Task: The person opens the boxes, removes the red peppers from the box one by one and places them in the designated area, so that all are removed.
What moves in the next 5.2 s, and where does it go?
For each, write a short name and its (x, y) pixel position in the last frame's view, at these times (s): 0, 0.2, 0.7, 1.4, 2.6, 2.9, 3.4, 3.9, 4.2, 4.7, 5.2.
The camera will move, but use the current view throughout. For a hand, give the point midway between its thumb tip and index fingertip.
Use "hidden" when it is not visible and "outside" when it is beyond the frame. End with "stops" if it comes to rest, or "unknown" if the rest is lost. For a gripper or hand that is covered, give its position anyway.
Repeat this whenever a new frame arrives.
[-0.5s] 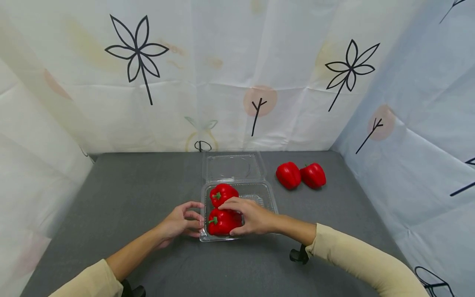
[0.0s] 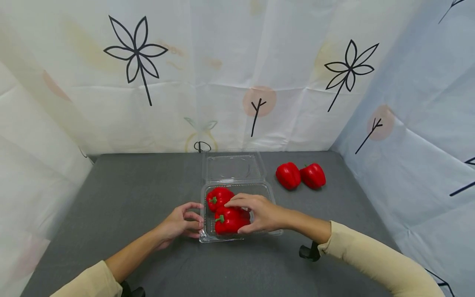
red bell pepper: (232, 220) (239, 218) (267, 202) (305, 195) (315, 197) stops
right hand: (230, 221) (238, 218) (266, 202) (305, 193) (315, 188) (300, 184) (259, 191) (233, 202) (227, 204) (224, 205) (224, 208)

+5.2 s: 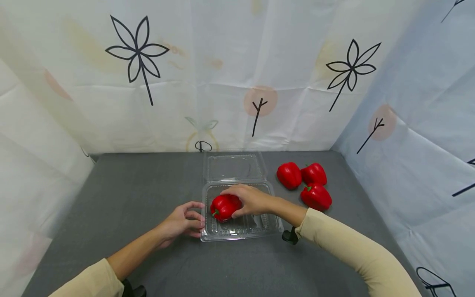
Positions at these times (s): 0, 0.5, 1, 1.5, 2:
red bell pepper: (226, 207) (243, 206) (263, 192) (278, 187) (288, 188)
right hand: (225, 207) (241, 206) (262, 193) (278, 187) (288, 186)

